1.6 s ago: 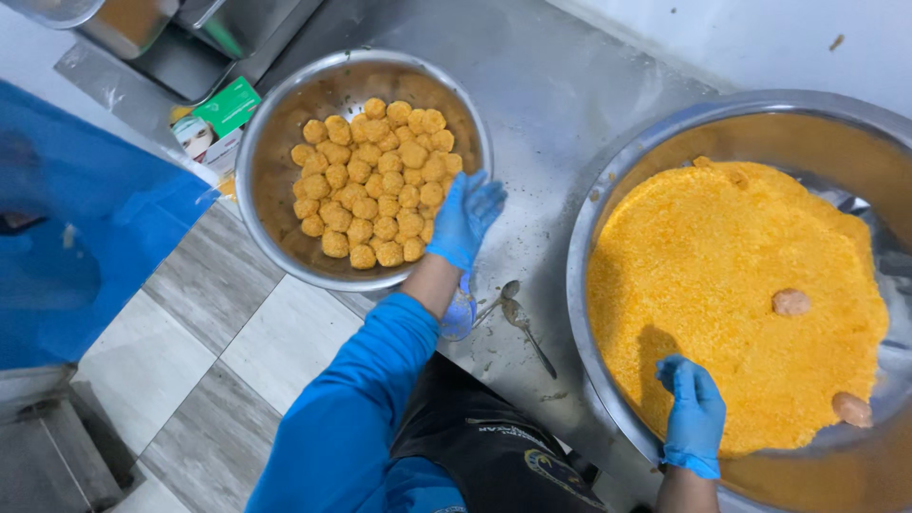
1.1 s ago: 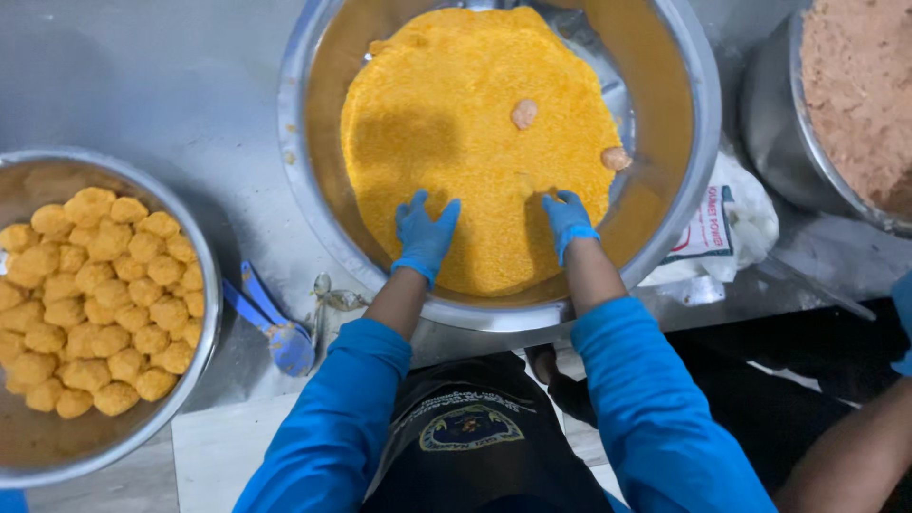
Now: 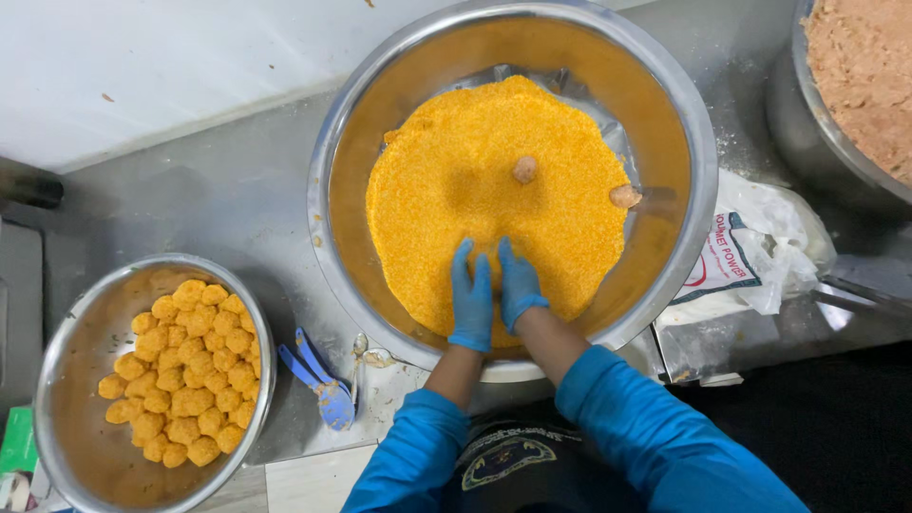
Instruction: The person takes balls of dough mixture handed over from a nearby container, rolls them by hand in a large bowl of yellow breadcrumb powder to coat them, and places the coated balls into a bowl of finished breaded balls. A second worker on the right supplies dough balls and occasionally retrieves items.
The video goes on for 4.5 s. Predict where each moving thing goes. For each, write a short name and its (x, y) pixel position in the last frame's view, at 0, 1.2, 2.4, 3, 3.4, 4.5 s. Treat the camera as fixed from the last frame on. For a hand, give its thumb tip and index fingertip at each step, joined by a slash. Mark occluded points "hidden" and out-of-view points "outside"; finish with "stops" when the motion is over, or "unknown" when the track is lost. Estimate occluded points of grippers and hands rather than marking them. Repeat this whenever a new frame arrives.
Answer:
breadcrumb-coated dough ball: hidden hidden (491, 276) (482, 287) (396, 312) (188, 373)
left hand: (481, 262)/(474, 246) (439, 259)/(470, 249) (463, 251)/(486, 245) (439, 262)/(468, 252) (452, 266)/(477, 267) (146, 367)/(160, 364)
right hand: (507, 242)/(489, 257) (450, 278)/(454, 272) (533, 242)/(499, 249) (501, 254)/(475, 269) (508, 250)/(478, 261) (482, 275)/(477, 282)

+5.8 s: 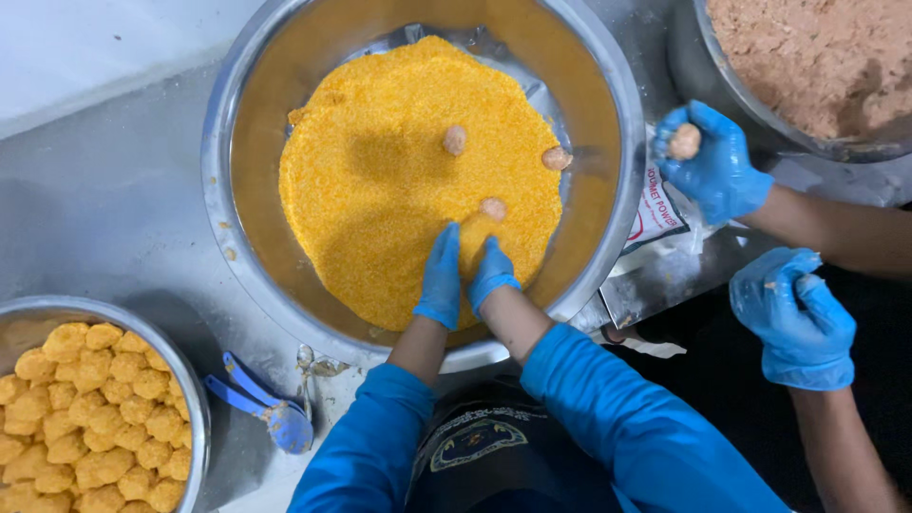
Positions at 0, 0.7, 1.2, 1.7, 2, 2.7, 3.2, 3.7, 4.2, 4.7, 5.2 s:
dough ball: (493, 209) (452, 243) (423, 266) (448, 249) (427, 259) (431, 263) (432, 264) (433, 264) (434, 268) (412, 269) (434, 248)
left hand: (451, 238)/(456, 228) (416, 248)/(435, 243) (405, 242)/(415, 246) (427, 241)/(432, 223) (394, 239)/(423, 233) (383, 254)/(420, 241) (419, 245)/(432, 243) (399, 244)/(431, 244) (387, 252)/(416, 239) (380, 255)/(403, 249) (405, 248)/(409, 224)
right hand: (491, 234)/(471, 228) (440, 236)/(436, 223) (446, 260)/(459, 235) (450, 220)/(443, 216) (437, 234)/(428, 236) (428, 231)/(426, 232) (455, 236)/(434, 247) (450, 235)/(420, 248) (460, 235)/(430, 247) (432, 234)/(447, 215) (440, 214)/(415, 220)

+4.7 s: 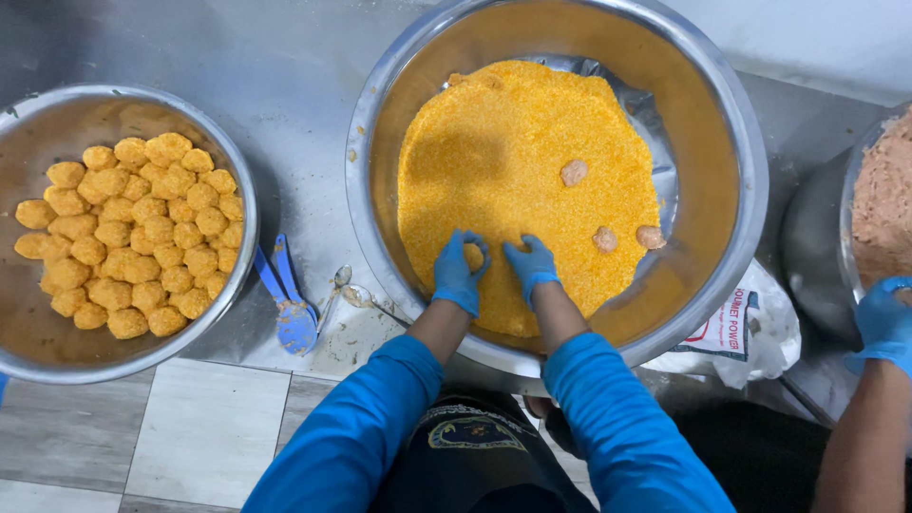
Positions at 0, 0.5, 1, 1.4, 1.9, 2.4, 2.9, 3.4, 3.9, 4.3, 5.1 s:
dough ball: (472, 256) (506, 249) (503, 258) (490, 261) (495, 267) (497, 263) (245, 235) hidden hidden hidden hidden
left hand: (453, 229)/(474, 236) (485, 233)/(496, 217) (484, 231)/(500, 234) (469, 225)/(498, 241) (482, 228)/(506, 242) (481, 228)/(508, 240) (213, 214)/(230, 207) (51, 260)/(87, 237) (476, 242)/(460, 229) (536, 253)/(540, 244) (466, 234)/(475, 234)
right hand: (503, 238)/(524, 231) (529, 223)/(503, 217) (525, 244)/(500, 237) (543, 235)/(517, 232) (536, 239)/(509, 239) (550, 238)/(534, 236) (534, 240)/(522, 246) (510, 250)/(505, 253) (503, 255)/(544, 259) (588, 264)/(561, 242) (551, 224)/(540, 237)

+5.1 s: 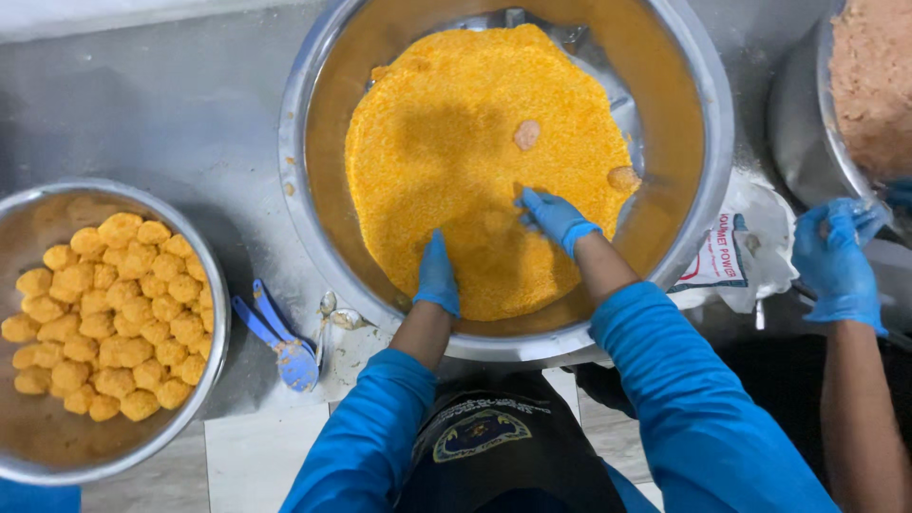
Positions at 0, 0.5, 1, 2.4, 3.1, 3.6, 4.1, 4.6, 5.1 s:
dough ball: hidden hidden (481, 234) (474, 244) (487, 248) (478, 249) (478, 252) (465, 253) (462, 262)
left hand: (436, 228)/(448, 224) (435, 224)/(445, 220) (448, 228)/(472, 223) (453, 217)/(478, 220) (464, 227)/(469, 213) (447, 228)/(459, 208) (437, 230)/(463, 220) (421, 228)/(451, 216) (418, 229)/(454, 218)
right hand: (519, 194)/(514, 208) (486, 229)/(487, 199) (477, 255)/(470, 229) (486, 240)/(482, 217) (506, 218)/(471, 221) (502, 220)/(471, 229) (506, 215)/(474, 226) (488, 216)/(460, 232) (469, 229)/(454, 242)

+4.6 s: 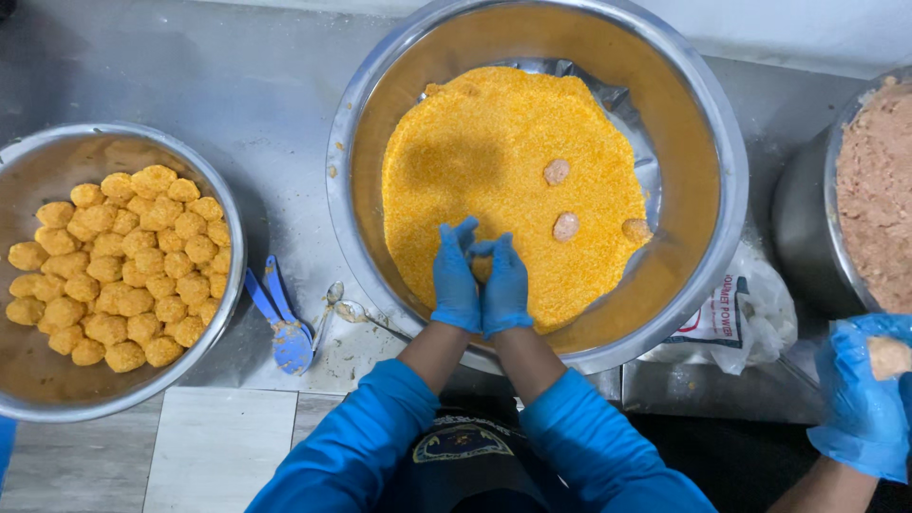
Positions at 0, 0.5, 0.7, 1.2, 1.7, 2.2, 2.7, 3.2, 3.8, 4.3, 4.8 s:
dough ball: (482, 266) (479, 273) (480, 268) (483, 268) (474, 265) (208, 266) hidden hidden hidden hidden hidden
left hand: (445, 234)/(474, 230) (442, 234)/(478, 232) (446, 229)/(490, 249) (459, 236)/(485, 247) (452, 235)/(477, 244) (169, 257)/(173, 250) (116, 314)/(141, 273) (487, 257)/(457, 238) (512, 241)/(500, 222) (503, 246)/(491, 230) (498, 242)/(505, 248)
right hand: (511, 235)/(480, 246) (492, 243)/(473, 254) (546, 252)/(519, 237) (539, 251)/(506, 238) (541, 250)/(520, 241) (513, 245)/(499, 253) (506, 248)/(497, 252) (479, 291)/(508, 253) (597, 240)/(574, 239) (600, 223)/(582, 225) (520, 227)/(530, 218)

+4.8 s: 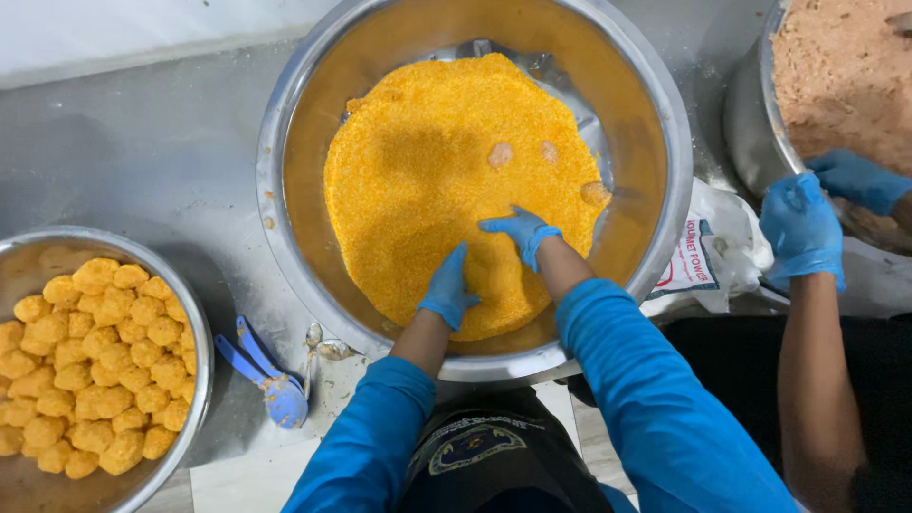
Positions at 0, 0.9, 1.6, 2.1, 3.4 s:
dough ball: hidden (460, 249) (452, 258) hidden (475, 264)
left hand: (461, 241)/(472, 244) (438, 232)/(449, 229) (435, 229)/(460, 230) (433, 239)/(467, 231) (451, 249)/(468, 235)
right hand: (479, 222)/(488, 208) (477, 220)/(472, 216) (474, 235)/(463, 232) (452, 256)/(451, 255) (504, 239)/(466, 240)

